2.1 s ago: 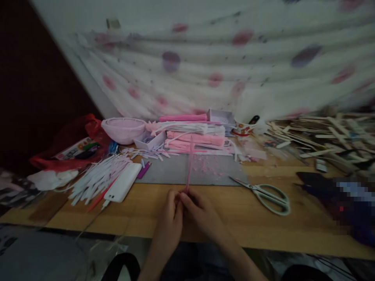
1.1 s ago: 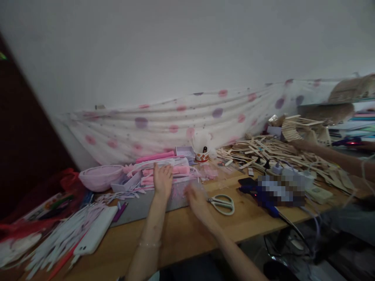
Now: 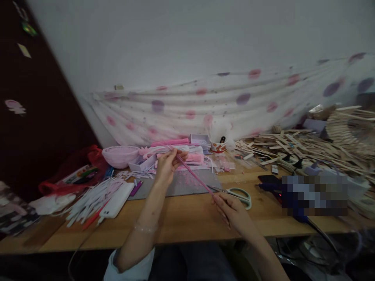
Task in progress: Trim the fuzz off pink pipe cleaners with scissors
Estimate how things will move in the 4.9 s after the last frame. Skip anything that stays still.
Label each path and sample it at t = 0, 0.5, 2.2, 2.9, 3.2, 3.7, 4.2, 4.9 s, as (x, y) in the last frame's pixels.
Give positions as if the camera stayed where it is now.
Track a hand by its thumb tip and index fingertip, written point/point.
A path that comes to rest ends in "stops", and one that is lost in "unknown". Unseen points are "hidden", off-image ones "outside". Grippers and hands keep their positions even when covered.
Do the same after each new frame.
bunch of thin trimmed pink pipe cleaners: (198, 179) (196, 171) (190, 183) (197, 181) (195, 183) (202, 194) stops
left hand: (176, 148)/(179, 151) (175, 152)/(175, 153) (178, 153)/(185, 150) (178, 154)/(186, 153) (177, 155)/(185, 152) (188, 159)/(195, 162) stops
right hand: (213, 194)/(211, 204) (222, 184)/(243, 161) (195, 190)/(196, 204) (199, 190)/(202, 205) (199, 195)/(199, 206) (194, 183)/(197, 194) (195, 174)/(197, 195) (190, 175)/(193, 192)

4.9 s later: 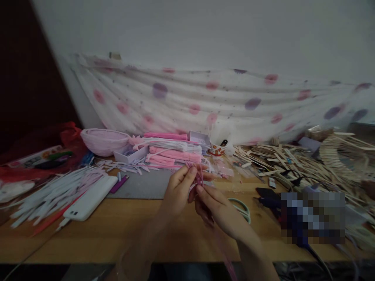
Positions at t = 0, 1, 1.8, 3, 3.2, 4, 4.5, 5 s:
bunch of thin trimmed pink pipe cleaners: (211, 215) (199, 196) (196, 196) (189, 177) (178, 170) (195, 174) (205, 178) (209, 189)
left hand: (198, 166)/(206, 166) (197, 173)/(202, 183) (195, 174)/(201, 185) (164, 141)/(169, 142) (138, 132)/(143, 127) (191, 138)/(189, 124) (203, 148)/(197, 130) (201, 142)/(204, 134)
right hand: (196, 185)/(195, 205) (194, 194)/(199, 209) (198, 207)/(186, 193) (201, 195)/(199, 208) (219, 202)/(218, 211) (188, 159)/(185, 171) (198, 160)/(195, 172) (198, 153)/(192, 161)

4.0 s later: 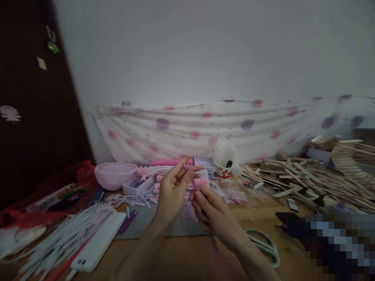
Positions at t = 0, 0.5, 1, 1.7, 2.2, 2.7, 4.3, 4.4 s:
bunch of thin trimmed pink pipe cleaners: (202, 205) (213, 207) (217, 220) (211, 201) (205, 184) (200, 177) (222, 164) (213, 166)
left hand: (194, 169)/(191, 155) (206, 177)/(198, 160) (203, 172)/(205, 164) (202, 168)/(198, 164) (193, 157)/(195, 156) (194, 155)/(196, 158) (153, 146)/(155, 145) (171, 148)/(172, 148)
right hand: (194, 189)/(193, 201) (203, 189)/(202, 201) (201, 183)/(198, 190) (201, 170)/(200, 179) (195, 159)/(195, 169) (194, 159)/(195, 167) (227, 145)/(226, 145) (212, 149)/(209, 150)

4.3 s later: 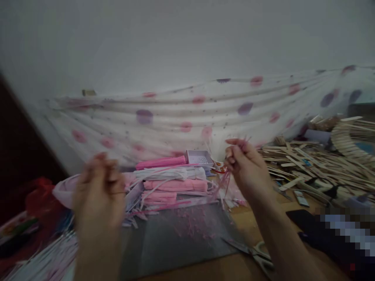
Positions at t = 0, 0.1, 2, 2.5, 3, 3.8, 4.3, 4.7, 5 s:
bunch of thin trimmed pink pipe cleaners: (227, 173) (215, 181) (221, 176) (212, 199) (250, 183) (195, 214) (189, 209) (190, 213) (192, 217)
left hand: (118, 160)/(120, 159) (147, 160)/(149, 159) unknown
right hand: (232, 144)/(230, 144) (211, 154)/(207, 155) (216, 152)/(215, 158) (191, 171)/(196, 172) (236, 148)/(240, 153) (189, 174)/(192, 186) (189, 176)/(189, 186) (187, 182)/(187, 196) (189, 183)/(204, 210)

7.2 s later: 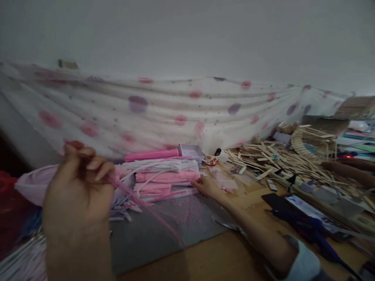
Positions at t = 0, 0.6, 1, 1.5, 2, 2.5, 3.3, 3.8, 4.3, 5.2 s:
bunch of thin trimmed pink pipe cleaners: (130, 194) (169, 183) (172, 181) (171, 184) (190, 193) (181, 193) (184, 193) (196, 194) (197, 182) (176, 167)
left hand: (77, 145)/(76, 143) (158, 143)/(159, 148) (160, 144)/(160, 148) (164, 145)/(168, 150) (171, 146)/(173, 151) (158, 142)/(161, 150) (171, 151)/(174, 151) (178, 152)/(178, 153) (163, 149)/(164, 148) (111, 146)/(124, 140)
right hand: (190, 184)/(191, 181) (192, 182)/(203, 195) (192, 189)/(203, 200) (187, 193)/(194, 199) (175, 164)/(177, 175) (169, 178)/(178, 189) (179, 178)/(182, 191) (194, 185)/(197, 201) (195, 182)/(199, 201) (202, 171)/(200, 184)

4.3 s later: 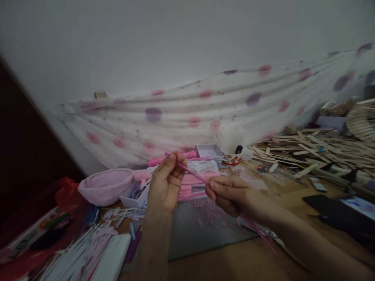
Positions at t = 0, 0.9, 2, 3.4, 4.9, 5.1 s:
bunch of thin trimmed pink pipe cleaners: (210, 183) (191, 169) (171, 158) (174, 153) (172, 165) (166, 157)
left hand: (175, 154)/(175, 153) (134, 155)/(143, 149) (173, 155)/(179, 163) (183, 154)/(184, 170) (171, 164)/(170, 167) (168, 157)/(171, 164)
right hand: (207, 184)/(214, 202) (216, 172)/(216, 186) (199, 176)/(197, 195) (202, 194)/(201, 210) (220, 213)/(239, 223) (221, 194)/(232, 208)

